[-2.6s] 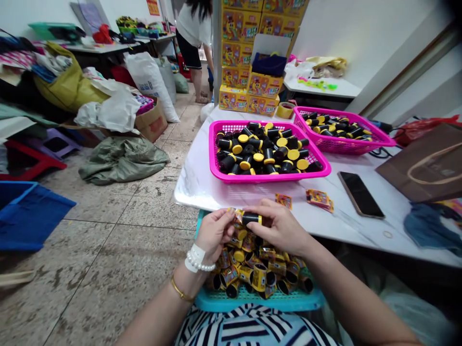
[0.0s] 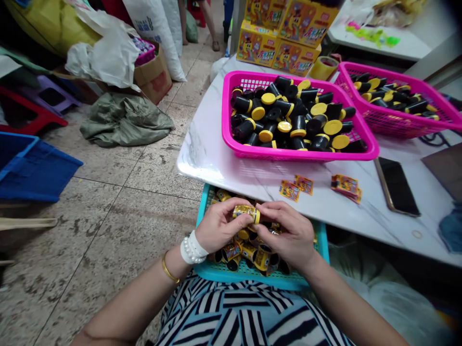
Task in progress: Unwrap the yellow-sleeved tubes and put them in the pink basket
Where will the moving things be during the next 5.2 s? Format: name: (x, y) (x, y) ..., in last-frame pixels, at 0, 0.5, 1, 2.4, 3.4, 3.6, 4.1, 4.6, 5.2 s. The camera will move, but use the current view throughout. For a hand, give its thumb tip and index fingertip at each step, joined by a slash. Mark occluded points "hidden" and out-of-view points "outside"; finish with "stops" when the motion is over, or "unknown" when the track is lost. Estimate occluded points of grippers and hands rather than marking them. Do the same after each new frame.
black tube with yellow cap: (250, 214) (258, 226) (258, 228) (255, 225) (247, 229) (249, 230) (246, 235) (245, 234) (250, 228)
yellow printed sleeve: (245, 212) (254, 226) (256, 227) (252, 226) (244, 226) (246, 226) (244, 232) (243, 230) (248, 224)
left hand: (253, 217)/(255, 209) (264, 228)/(262, 223) (255, 239)/(269, 230) (254, 235)/(258, 220) (248, 231)/(249, 229) (253, 228)/(249, 231) (247, 227)/(248, 241) (249, 226)/(247, 243) (249, 222)/(244, 237)
right hand: (258, 223)/(255, 210) (269, 221)/(262, 220) (260, 206)/(254, 215) (259, 229)/(260, 221) (254, 235)/(253, 226) (251, 239)/(251, 230) (253, 242)/(252, 237) (253, 242)/(248, 237) (254, 239)/(252, 227)

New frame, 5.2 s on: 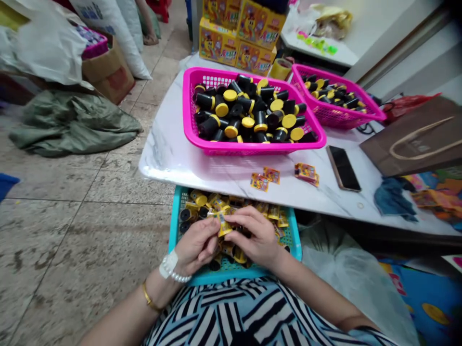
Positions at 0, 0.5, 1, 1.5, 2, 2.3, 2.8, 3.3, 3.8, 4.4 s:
yellow printed sleeve: (259, 182) (257, 181) (263, 180) (266, 181) (233, 215) (232, 214) (233, 213) (231, 213) (227, 215) (215, 211)
left hand: (222, 221)/(219, 237) (234, 227)/(229, 228) (231, 203)/(229, 208) (239, 205)/(236, 209) (232, 211)/(230, 198) (228, 214)/(218, 202) (220, 217)/(223, 216) (216, 217)/(218, 215) (220, 217)/(219, 221) (216, 213)/(213, 212)
right hand: (227, 237)/(224, 225) (253, 197)/(254, 185) (252, 202)/(255, 190) (268, 181)/(265, 181) (236, 211)/(234, 212) (228, 210)/(232, 212) (233, 207)/(234, 217) (232, 208)/(233, 218) (221, 219)/(224, 218) (221, 204)/(223, 212)

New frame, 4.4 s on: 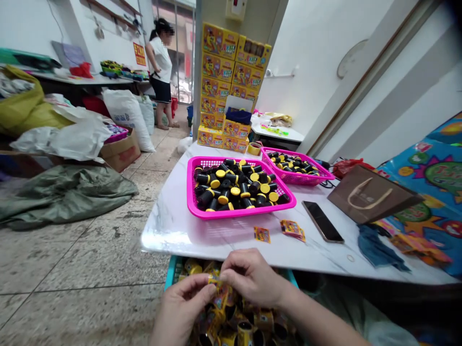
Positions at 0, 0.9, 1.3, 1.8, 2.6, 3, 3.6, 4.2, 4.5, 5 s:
yellow printed sleeve: (216, 281) (211, 277) (209, 271) (216, 271) (213, 278) (215, 283) (217, 285) (219, 295) (221, 299) (221, 303)
black tube with yellow cap: hidden (257, 198) (263, 216) (235, 265) (227, 279) (232, 284) (226, 285) (226, 297) (225, 298) (226, 305)
left hand: (218, 283)/(214, 283) (211, 273)/(205, 278) (210, 271)/(210, 270) (213, 272)/(210, 274) (211, 268)/(208, 279) (216, 280)/(216, 267) (235, 295)/(230, 280) (232, 294)/(231, 283) (233, 298)/(230, 291) (232, 301)/(231, 294)
right hand: (223, 272)/(225, 281) (252, 199)/(255, 193) (259, 220)/(256, 202) (240, 271)/(236, 256) (228, 291)/(227, 269) (232, 298)/(233, 273) (232, 299)/(227, 273) (235, 314)/(231, 294) (235, 311)/(231, 289) (234, 317)/(230, 295)

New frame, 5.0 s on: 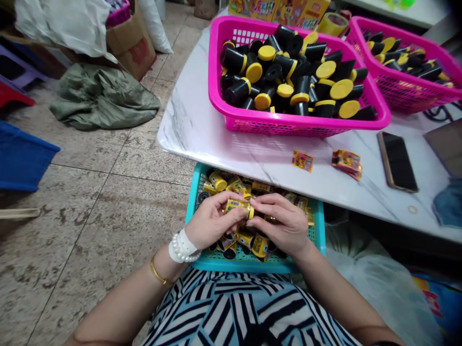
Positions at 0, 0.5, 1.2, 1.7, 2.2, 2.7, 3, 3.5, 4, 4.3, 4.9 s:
yellow printed sleeve: (238, 209) (244, 207) (240, 209) (236, 209) (238, 216) (239, 211) (237, 223) (236, 213) (245, 212) (249, 218) (237, 219)
black tube with yellow cap: (243, 210) (246, 207) (244, 210) (241, 209) (241, 219) (242, 212) (238, 226) (241, 213) (248, 215) (251, 221) (241, 224)
left hand: (250, 210)/(248, 203) (253, 218)/(260, 204) (244, 215)/(245, 202) (240, 212)/(239, 202) (246, 210)/(242, 225) (246, 205)/(240, 208) (244, 200)/(235, 217) (244, 217)/(245, 205) (248, 206)/(245, 203) (256, 213)/(253, 211) (246, 205)/(241, 219)
right hand: (249, 220)/(248, 204) (248, 211)/(247, 199) (251, 218)/(247, 203) (246, 218)/(247, 203) (245, 235)/(241, 220) (246, 223)/(244, 212) (244, 240)/(240, 217) (250, 224)/(251, 202) (250, 226)/(249, 208) (254, 230)/(253, 221) (260, 223)/(254, 221)

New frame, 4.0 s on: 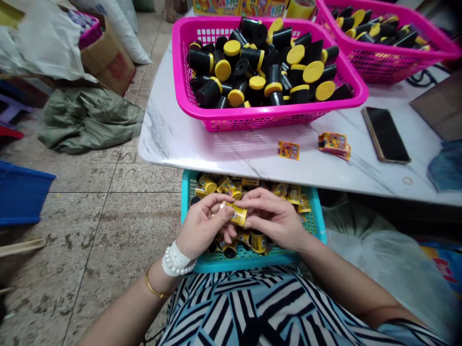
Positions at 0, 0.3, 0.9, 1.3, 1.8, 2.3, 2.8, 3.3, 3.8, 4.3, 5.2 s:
yellow printed sleeve: (235, 213) (240, 218) (228, 221) hidden hidden hidden hidden hidden hidden hidden hidden
black tube with yellow cap: (238, 215) (243, 221) (233, 226) hidden hidden hidden hidden hidden hidden hidden hidden
yellow printed sleeve: (289, 150) (289, 150) (289, 150) (282, 148) (289, 144) (279, 145) (252, 180) (248, 182) (234, 181) (209, 182) (207, 169)
left hand: (237, 207)/(235, 203) (245, 213)/(246, 210) (236, 206)/(235, 219) (247, 209)/(242, 197) (260, 171)/(249, 163) (267, 164)/(255, 161) (256, 182)/(243, 189) (234, 189)/(242, 186) (227, 184)/(230, 184) (208, 184)/(211, 186) (202, 167)/(201, 175)
right hand: (242, 226)/(238, 208) (247, 229)/(243, 221) (250, 223)/(243, 221) (289, 144)/(287, 145) (287, 144)/(286, 149) (285, 144)/(287, 154) (256, 171)/(260, 184) (254, 172)/(254, 192) (240, 183)/(238, 186) (223, 184)/(219, 189) (277, 65)/(285, 25)

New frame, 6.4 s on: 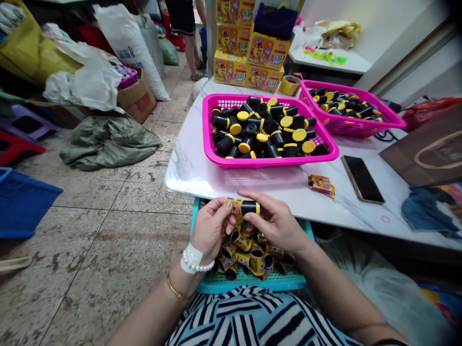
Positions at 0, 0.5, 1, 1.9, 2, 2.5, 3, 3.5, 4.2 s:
yellow printed sleeve: (235, 207) (224, 188) (225, 193) (224, 193) (224, 193) (229, 191) (222, 208) (241, 247) (252, 242)
black tube with yellow cap: (250, 208) (242, 188) (237, 192) (228, 193) (228, 193) (232, 189) (226, 208) (244, 250) (255, 247)
left hand: (236, 201)/(234, 206) (235, 192)/(234, 187) (238, 198)/(226, 194) (221, 192)/(219, 193) (223, 194)/(220, 194) (230, 199)/(234, 183) (229, 213)/(226, 204) (241, 249)/(242, 252) (253, 243)/(249, 246)
right hand: (247, 216)/(239, 197) (241, 197)/(231, 175) (237, 208)/(231, 174) (238, 196)/(232, 186) (237, 198)/(232, 187) (237, 192)/(231, 187) (234, 217)/(231, 206) (251, 260)/(249, 248) (256, 262)/(255, 250)

